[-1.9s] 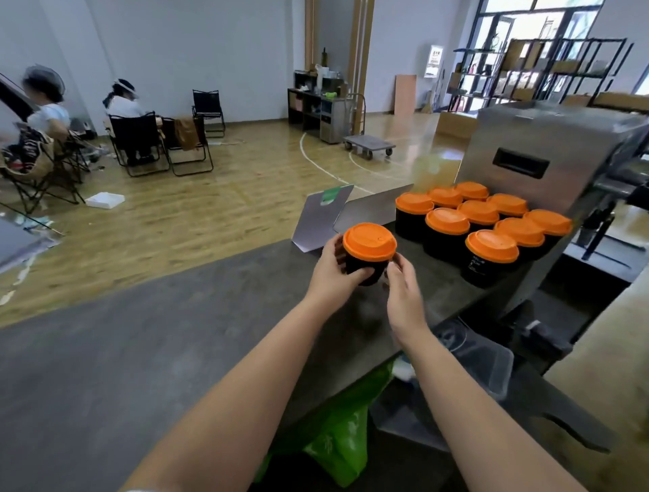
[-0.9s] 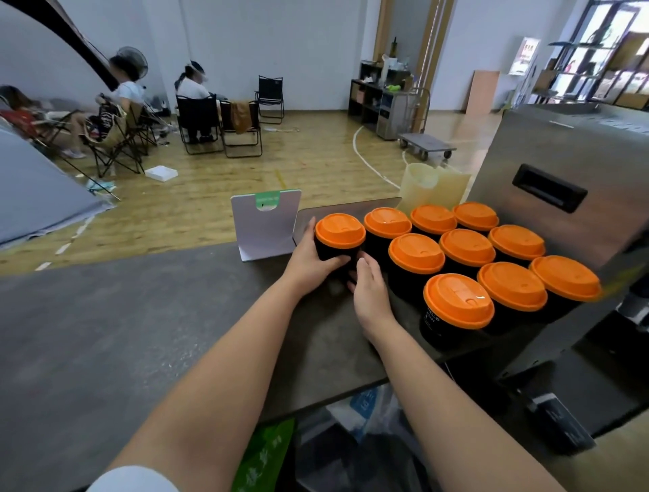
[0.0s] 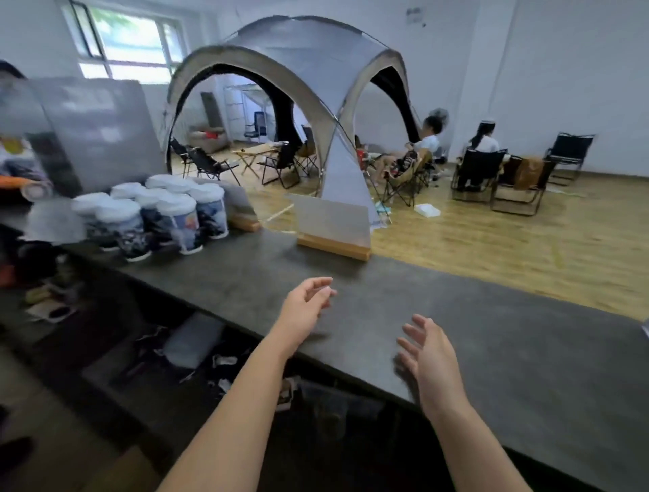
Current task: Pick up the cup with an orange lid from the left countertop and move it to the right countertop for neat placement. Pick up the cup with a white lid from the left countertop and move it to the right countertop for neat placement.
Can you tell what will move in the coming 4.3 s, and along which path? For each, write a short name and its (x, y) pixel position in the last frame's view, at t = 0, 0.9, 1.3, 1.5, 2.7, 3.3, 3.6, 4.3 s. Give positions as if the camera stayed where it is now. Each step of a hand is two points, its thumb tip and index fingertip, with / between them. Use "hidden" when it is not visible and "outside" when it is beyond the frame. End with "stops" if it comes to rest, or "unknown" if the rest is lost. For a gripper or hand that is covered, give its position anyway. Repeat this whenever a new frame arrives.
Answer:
blue printed cup with white lid: (182, 223) (182, 223) (183, 222) (182, 222) (220, 238) (227, 239) (225, 238) (217, 238)
left hand: (325, 292)/(332, 284) (149, 223)/(158, 233) (152, 217)/(168, 228) (156, 216)/(170, 222) (206, 208)/(225, 203) (216, 221)/(233, 213) (216, 219)/(233, 213) (207, 213)/(228, 212)
right hand: (424, 322)/(407, 318) (206, 217)/(201, 217) (199, 216)/(202, 210) (195, 217)/(198, 212) (237, 217)/(245, 206) (237, 223)/(240, 216) (232, 222)/(239, 215) (224, 217)/(234, 215)

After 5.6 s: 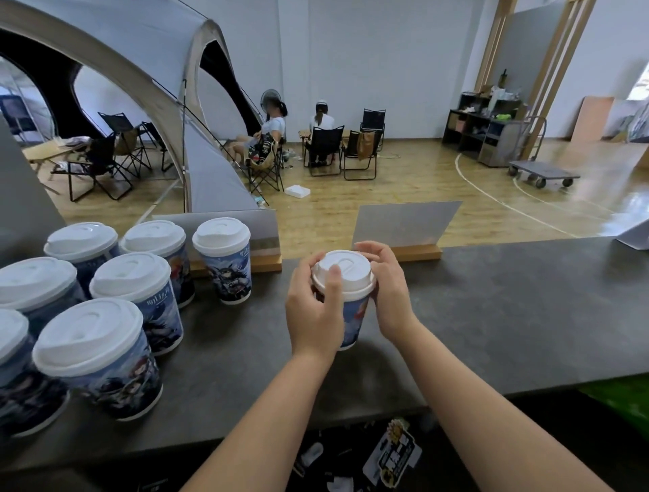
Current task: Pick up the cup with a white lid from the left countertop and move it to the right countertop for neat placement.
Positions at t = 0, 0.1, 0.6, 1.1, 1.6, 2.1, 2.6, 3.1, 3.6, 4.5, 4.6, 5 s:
blue printed cup with white lid: (346, 297) (341, 295) (338, 287) (341, 294) (340, 295) (338, 288) (336, 292) (424, 292) (645, 307) outside outside outside
left hand: (331, 267)/(328, 254) (331, 263)/(326, 249) (327, 265)/(325, 252) (325, 261)/(332, 248) (308, 273)/(320, 256) (312, 274)/(323, 259) (310, 271)/(310, 257) (387, 283)/(399, 272) (575, 269)/(613, 278) outside outside outside
right hand: (366, 264)/(355, 250) (357, 266)/(343, 254) (361, 266)/(345, 258) (359, 266)/(351, 259) (360, 269)/(341, 259) (363, 269)/(342, 260) (363, 264)/(343, 255) (432, 293)/(410, 286) (630, 331)/(622, 296) outside outside outside

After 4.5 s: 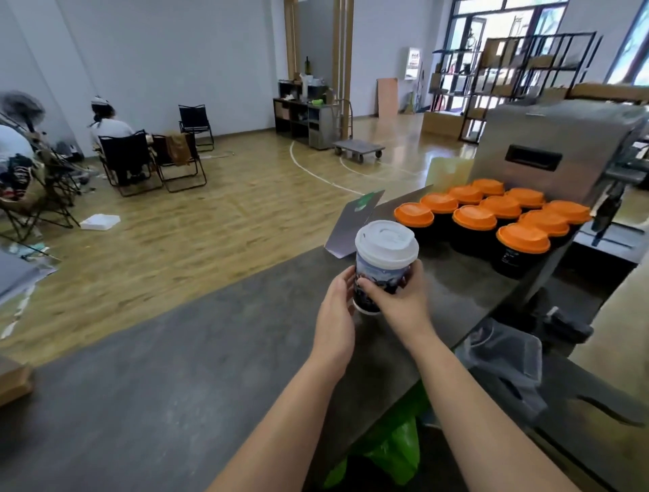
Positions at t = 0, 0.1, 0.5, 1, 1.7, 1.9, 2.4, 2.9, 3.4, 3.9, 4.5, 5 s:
blue printed cup with white lid: (382, 267) (402, 257) (463, 235) (465, 227) (463, 227) (465, 226) (476, 236) hidden hidden hidden hidden hidden
left hand: (340, 282)/(358, 266) (359, 271)/(375, 256) (418, 247)/(440, 245) (423, 239)/(441, 237) (425, 240)/(426, 235) (418, 245)/(418, 241) (310, 310)/(330, 291) unknown
right hand: (360, 285)/(391, 256) (378, 276)/(407, 249) (430, 249)/(464, 226) (440, 248)/(470, 221) (438, 248)/(469, 222) (443, 255)/(473, 232) (403, 294)/(422, 275) unknown

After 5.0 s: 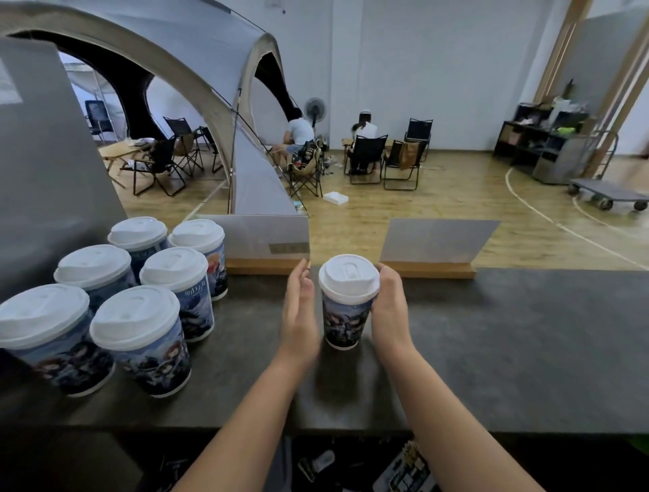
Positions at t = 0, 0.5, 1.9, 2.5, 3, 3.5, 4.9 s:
blue printed cup with white lid: (347, 301) (346, 296) (355, 294) (352, 291) (344, 292) (355, 290) (343, 288)
left hand: (310, 276)/(308, 261) (317, 273)/(339, 255) (349, 268)/(351, 249) (347, 255)/(344, 238) (330, 264)/(340, 253) (332, 267)/(348, 255) (324, 262)/(336, 255)
right hand: (382, 270)/(366, 264) (373, 271)/(353, 257) (371, 268)/(359, 261) (374, 263)/(363, 256) (366, 264)/(351, 254) (379, 269)/(369, 259) (365, 265)/(350, 258)

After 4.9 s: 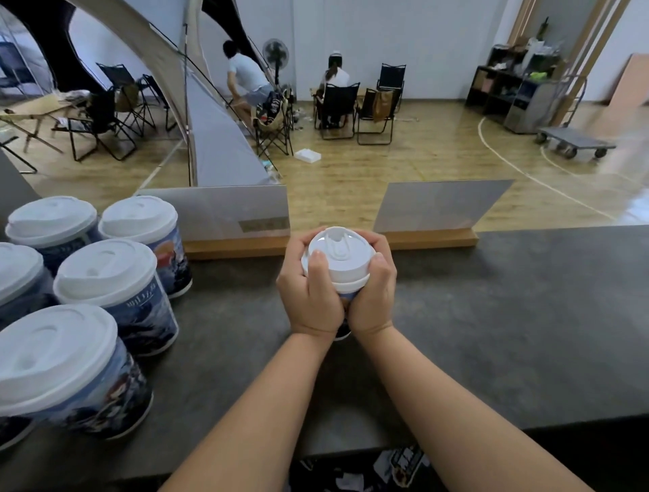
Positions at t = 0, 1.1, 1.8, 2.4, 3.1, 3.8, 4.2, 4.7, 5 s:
blue printed cup with white lid: (341, 280) (385, 289) outside outside outside outside outside hidden hidden
left hand: (315, 248)/(328, 236) (368, 293)/(355, 268) outside outside outside outside outside outside (582, 390)/(595, 353)
right hand: (365, 248)/(346, 239) (401, 287)/(392, 268) outside outside outside outside outside outside outside

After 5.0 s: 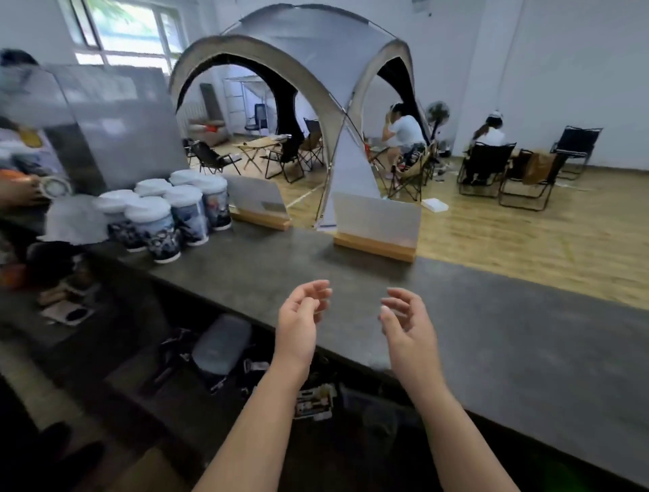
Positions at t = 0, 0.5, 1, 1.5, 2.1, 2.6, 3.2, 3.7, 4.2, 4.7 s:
blue printed cup with white lid: (155, 230) (155, 230) (159, 229) (174, 228) (249, 242) stops
left hand: (312, 302)/(331, 287) (179, 265)/(190, 253) (124, 217)/(130, 213) (134, 212)/(150, 209) (223, 210)/(232, 214) (225, 217)/(240, 209) (228, 218)/(241, 210) (218, 203)/(237, 207) (224, 212)/(238, 209) (227, 211)/(241, 211)
right hand: (381, 307)/(384, 291) (221, 254)/(223, 247) (173, 217)/(173, 211) (177, 210)/(181, 209) (244, 215)/(248, 208) (252, 222)/(244, 211) (249, 221)/(247, 213) (229, 215)/(250, 212) (238, 217)/(254, 212) (240, 215)/(250, 212)

